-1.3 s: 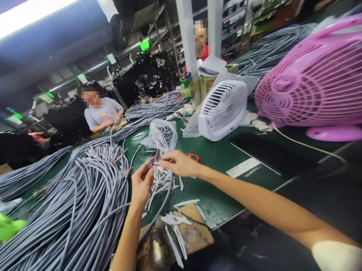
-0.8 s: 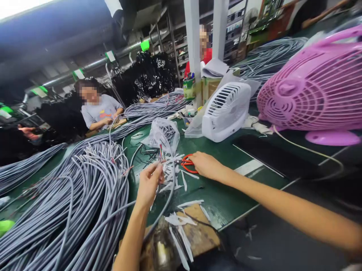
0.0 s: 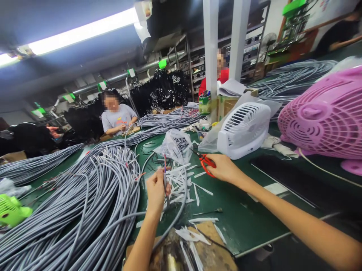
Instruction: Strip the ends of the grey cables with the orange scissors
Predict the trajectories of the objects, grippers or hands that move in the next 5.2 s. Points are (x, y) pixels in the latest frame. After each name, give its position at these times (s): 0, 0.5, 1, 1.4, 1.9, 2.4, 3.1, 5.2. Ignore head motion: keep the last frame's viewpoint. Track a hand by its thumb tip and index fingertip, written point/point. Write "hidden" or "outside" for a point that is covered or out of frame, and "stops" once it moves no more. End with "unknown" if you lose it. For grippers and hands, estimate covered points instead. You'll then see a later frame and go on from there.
orange-handled scissors: (205, 161) (180, 185) (192, 169) (196, 164) (197, 166) (196, 165) (191, 182) (196, 166)
grey cable: (165, 178) (159, 179) (169, 181) (180, 181) (177, 176) (177, 180) (171, 178) hidden
left hand: (163, 165)/(172, 169) (155, 165)/(166, 168) (166, 167)/(175, 174) (177, 172)/(182, 180) (180, 174)/(179, 173) (180, 172)/(176, 175) (175, 178)/(172, 188) unknown
right hand: (208, 165)/(207, 167) (171, 181)/(174, 177) (177, 168)/(191, 175) (179, 173)/(188, 169) (181, 174)/(188, 170) (181, 172)/(189, 172) (183, 182)/(191, 184) (193, 166)/(196, 169)

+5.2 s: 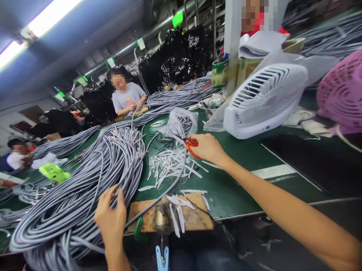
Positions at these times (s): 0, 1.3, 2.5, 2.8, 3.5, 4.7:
orange-handled scissors: (189, 144) (204, 141) stops
grey cable: hidden hidden (182, 148) (181, 147) (166, 145) (167, 147)
right hand: (188, 144)/(192, 147) (202, 173)/(189, 170) (181, 134)/(185, 145) (183, 134)/(186, 141) (184, 139)/(180, 143) (179, 153)/(180, 163)

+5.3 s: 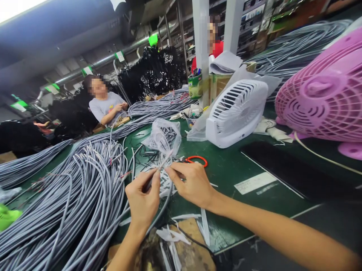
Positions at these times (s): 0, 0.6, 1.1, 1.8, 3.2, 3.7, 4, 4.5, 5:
grey cable: (157, 170) (154, 173) (153, 170) (156, 170) (149, 168) (155, 170) (155, 171) (157, 173) (148, 170)
left hand: (158, 173)/(161, 171) (155, 169)/(157, 167) (156, 168)/(159, 177) (156, 171)/(159, 167) (148, 170)/(154, 171) (156, 174)/(157, 171) (156, 173)/(158, 171) (160, 176)/(160, 170) (149, 170)/(152, 171)
right hand: (167, 167)/(174, 181) (164, 184)/(167, 193) (164, 168)/(172, 181) (164, 191)/(167, 200) (169, 166)/(170, 176) (167, 165)/(168, 170) (168, 166)/(169, 178) (166, 166)/(168, 170) (192, 139)/(189, 154)

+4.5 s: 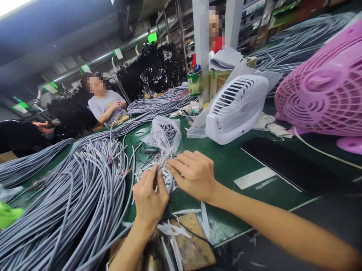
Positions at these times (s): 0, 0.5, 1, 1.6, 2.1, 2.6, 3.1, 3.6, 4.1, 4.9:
grey cable: (158, 169) (148, 166) (160, 168) (164, 170) (163, 169) (157, 173) (156, 169) (157, 169) (162, 169) (165, 167)
left hand: (160, 171)/(161, 166) (150, 166)/(153, 167) (161, 174)/(163, 168) (164, 173)/(169, 174) (163, 168)/(164, 183) (157, 175)/(163, 173) (153, 174)/(156, 167) (154, 172)/(161, 167) (162, 174)/(165, 169) (157, 177)/(170, 173)
right hand: (166, 162)/(169, 165) (192, 135)/(189, 149) (167, 167)/(165, 175) (171, 167)/(173, 175) (164, 167)/(168, 167) (169, 148)/(175, 153) (168, 166)/(167, 172) (169, 166)/(172, 173) (171, 157)/(172, 171) (171, 157)/(173, 170)

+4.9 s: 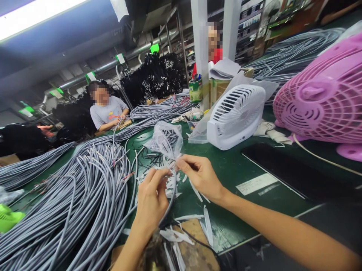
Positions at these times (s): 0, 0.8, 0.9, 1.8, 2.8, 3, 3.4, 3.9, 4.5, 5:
grey cable: (169, 171) (167, 183) (168, 182) (166, 176) (170, 177) (166, 176) (164, 176) (175, 177) (168, 175) (142, 175)
left hand: (161, 181)/(173, 176) (170, 187)/(155, 194) (172, 186)/(155, 193) (167, 179)/(169, 179) (169, 179)/(173, 185) (166, 180)/(168, 181) (164, 180)/(166, 182) (169, 183)/(177, 185) (166, 175)/(170, 180) (146, 176)/(146, 175)
right hand: (175, 161)/(177, 174) (171, 185)/(156, 157) (172, 185)/(158, 159) (168, 175)/(177, 163) (170, 165)/(178, 157) (185, 147)/(191, 144) (169, 175)/(170, 156) (178, 164)/(183, 151) (170, 174)/(171, 158) (183, 149)/(181, 147)

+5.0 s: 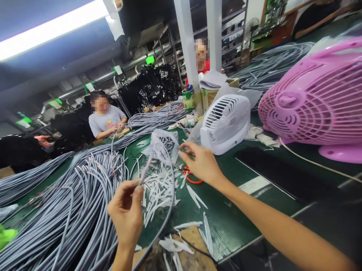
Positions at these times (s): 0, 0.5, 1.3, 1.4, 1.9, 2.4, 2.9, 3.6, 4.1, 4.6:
grey cable: (140, 183) (157, 183) (160, 182) (159, 179) (151, 178) (160, 182) (157, 183) (161, 183) (164, 186) (163, 183)
left hand: (144, 184)/(144, 183) (154, 186)/(159, 186) (157, 186)/(163, 181) (155, 185)/(161, 177) (153, 180)/(153, 175) (161, 186)/(154, 186) (155, 188)/(159, 186) (157, 187)/(165, 185) (163, 187)/(166, 188) (159, 189)/(164, 186)
right hand: (179, 156)/(177, 154) (170, 176)/(169, 180) (166, 189)/(169, 198) (166, 197)/(170, 205) (169, 184)/(166, 178) (165, 175)/(165, 181) (182, 168)/(188, 162) (175, 183)/(171, 185) (169, 184)/(172, 191) (173, 178)/(176, 184)

